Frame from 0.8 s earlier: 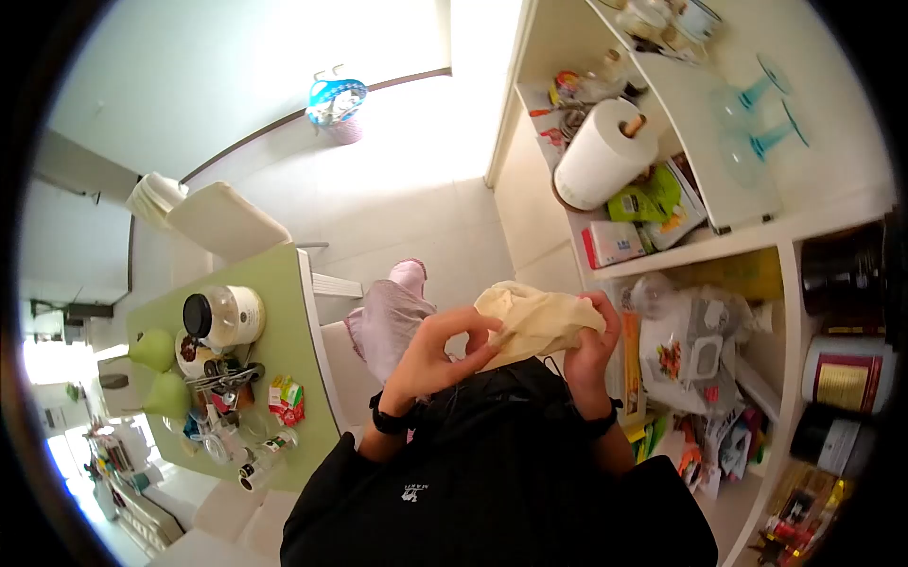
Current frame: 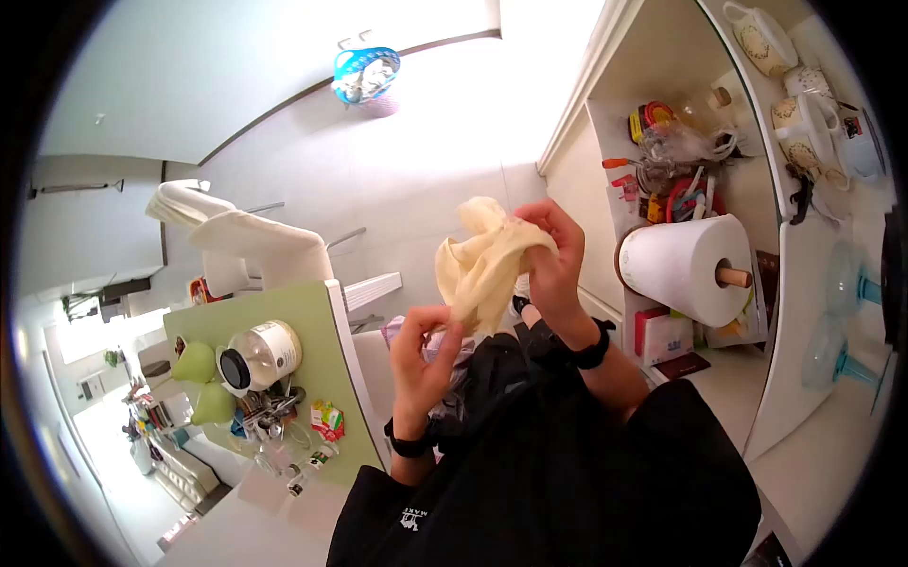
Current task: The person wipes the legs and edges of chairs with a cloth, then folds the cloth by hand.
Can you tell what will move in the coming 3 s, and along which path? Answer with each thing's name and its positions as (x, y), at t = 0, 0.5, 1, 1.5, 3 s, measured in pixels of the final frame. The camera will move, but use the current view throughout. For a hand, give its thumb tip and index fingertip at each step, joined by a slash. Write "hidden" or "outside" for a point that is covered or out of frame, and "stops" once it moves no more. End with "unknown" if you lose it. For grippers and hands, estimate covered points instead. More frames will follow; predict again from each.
pale yellow cloth: (487, 265) (487, 178) (469, 102) (451, 17) outside
left hand: (457, 329)/(450, 312) (455, 224)/(455, 201) (433, 117)/(435, 106) (422, 5)/outside outside
right hand: (518, 232)/(515, 218) (515, 162)/(512, 150) (505, 108)/(505, 105) (496, 36)/(495, 34) outside

